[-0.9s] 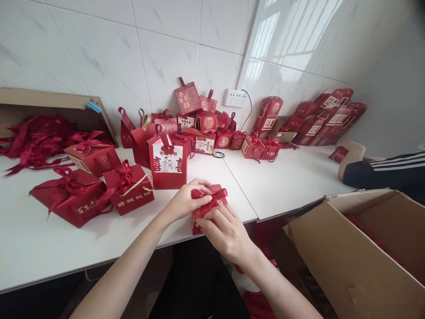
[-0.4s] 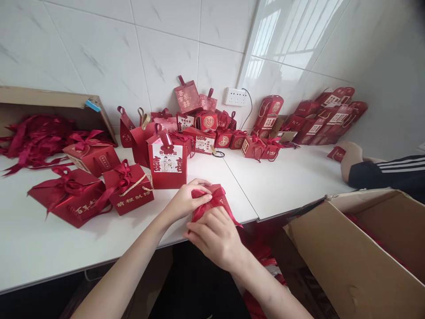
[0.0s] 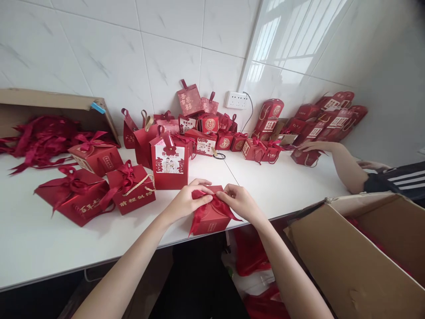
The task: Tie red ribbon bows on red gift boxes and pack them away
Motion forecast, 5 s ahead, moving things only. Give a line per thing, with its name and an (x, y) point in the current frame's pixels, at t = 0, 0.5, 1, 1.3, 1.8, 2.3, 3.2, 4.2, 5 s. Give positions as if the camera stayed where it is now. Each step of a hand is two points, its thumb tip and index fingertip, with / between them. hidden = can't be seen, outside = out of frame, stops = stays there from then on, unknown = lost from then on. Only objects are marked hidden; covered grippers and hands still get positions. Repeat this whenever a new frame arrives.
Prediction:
red gift box with red ribbon bow: (211, 211) (212, 210) (212, 210) (213, 210) (212, 211) (212, 211) (205, 215) (201, 212) (204, 212)
left hand: (214, 197)/(215, 196) (204, 193)/(194, 206) (203, 191)/(195, 199) (203, 190)/(194, 197) (196, 192)/(191, 202) (202, 197)/(192, 190) (193, 205)/(189, 213) (160, 192)/(162, 205) (193, 197)/(185, 211)
right hand: (217, 192)/(227, 201) (222, 194)/(230, 205) (227, 196)/(235, 207) (227, 196)/(237, 207) (230, 212)/(226, 179) (236, 201)/(234, 189) (227, 218)/(229, 230) (238, 209)/(234, 222) (223, 198)/(227, 206)

